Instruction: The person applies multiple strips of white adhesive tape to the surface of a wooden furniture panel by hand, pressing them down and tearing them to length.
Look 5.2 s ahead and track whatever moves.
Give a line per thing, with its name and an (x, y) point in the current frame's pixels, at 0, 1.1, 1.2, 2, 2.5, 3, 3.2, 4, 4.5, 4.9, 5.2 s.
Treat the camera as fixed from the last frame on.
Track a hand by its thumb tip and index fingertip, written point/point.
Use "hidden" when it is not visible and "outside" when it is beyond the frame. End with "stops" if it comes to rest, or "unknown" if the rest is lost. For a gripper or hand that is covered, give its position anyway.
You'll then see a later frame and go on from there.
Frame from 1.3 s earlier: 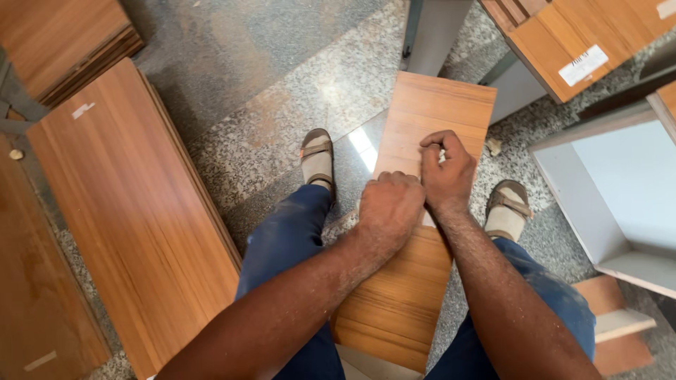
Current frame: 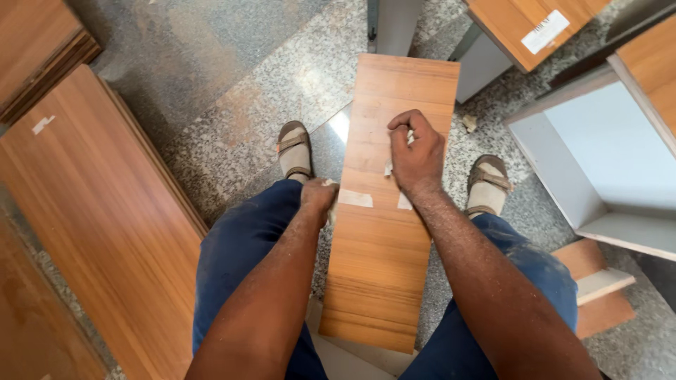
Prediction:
crumpled wad of white tape: (331, 209) hidden hidden (331, 201) (327, 215) (331, 196) (333, 190) (409, 283) (414, 275) (412, 317) (389, 290)
small bunch of white tape scraps: (409, 138) (407, 141) (409, 139) (409, 138) (411, 137) (410, 137) (404, 156) hidden hidden hidden hidden
short strip of white tape: (356, 198) (363, 200) (370, 199) (343, 195) (329, 193) hidden hidden hidden hidden hidden hidden
left hand: (338, 180)/(334, 181) (362, 205)/(350, 206) (369, 207)/(358, 208) (345, 191)/(338, 197) (321, 187)/(319, 191) (339, 189)/(333, 186) (317, 165)/(325, 166) (400, 221)/(373, 156) (378, 292)/(381, 252) (450, 341)/(419, 280) (379, 229)/(389, 243)
right hand: (403, 126)/(393, 130) (402, 128)/(393, 130) (401, 129)/(394, 130) (399, 127)/(393, 129) (403, 126)/(394, 128) (402, 128)/(396, 130) (415, 117)/(403, 124) (447, 264)/(391, 219) (414, 233)/(415, 238) (466, 256)/(373, 248) (451, 271)/(359, 264)

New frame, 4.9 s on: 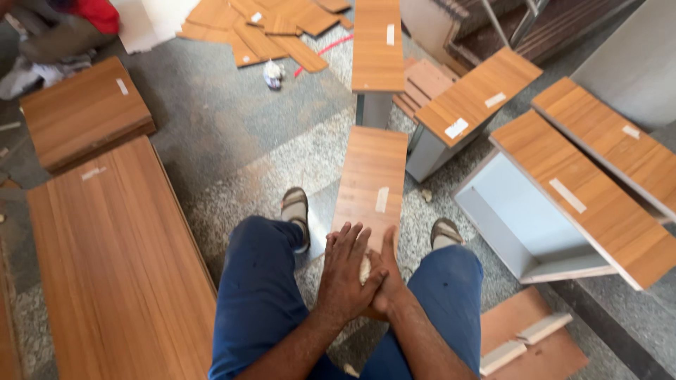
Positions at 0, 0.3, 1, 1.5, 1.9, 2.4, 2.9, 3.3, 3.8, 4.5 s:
crumpled wad of white tape: (365, 269) (353, 269) (367, 246) (511, 286) hidden hidden hidden hidden hidden hidden
left hand: (385, 271)/(368, 233) (349, 227)/(355, 240) (338, 230)/(354, 228) (342, 266)/(323, 257) (340, 269)/(328, 267) (330, 266)/(325, 265) (349, 280)/(334, 243) (361, 325)/(383, 278) (365, 313)/(379, 281) (337, 262)/(325, 257)
right hand: (393, 231)/(345, 241) (388, 244)/(336, 257) (372, 243)/(373, 233) (518, 282)/(509, 280) (476, 379)/(476, 376) outside (508, 290)/(499, 306) (387, 274)/(398, 249) (398, 273)/(397, 264) (397, 273)/(395, 274)

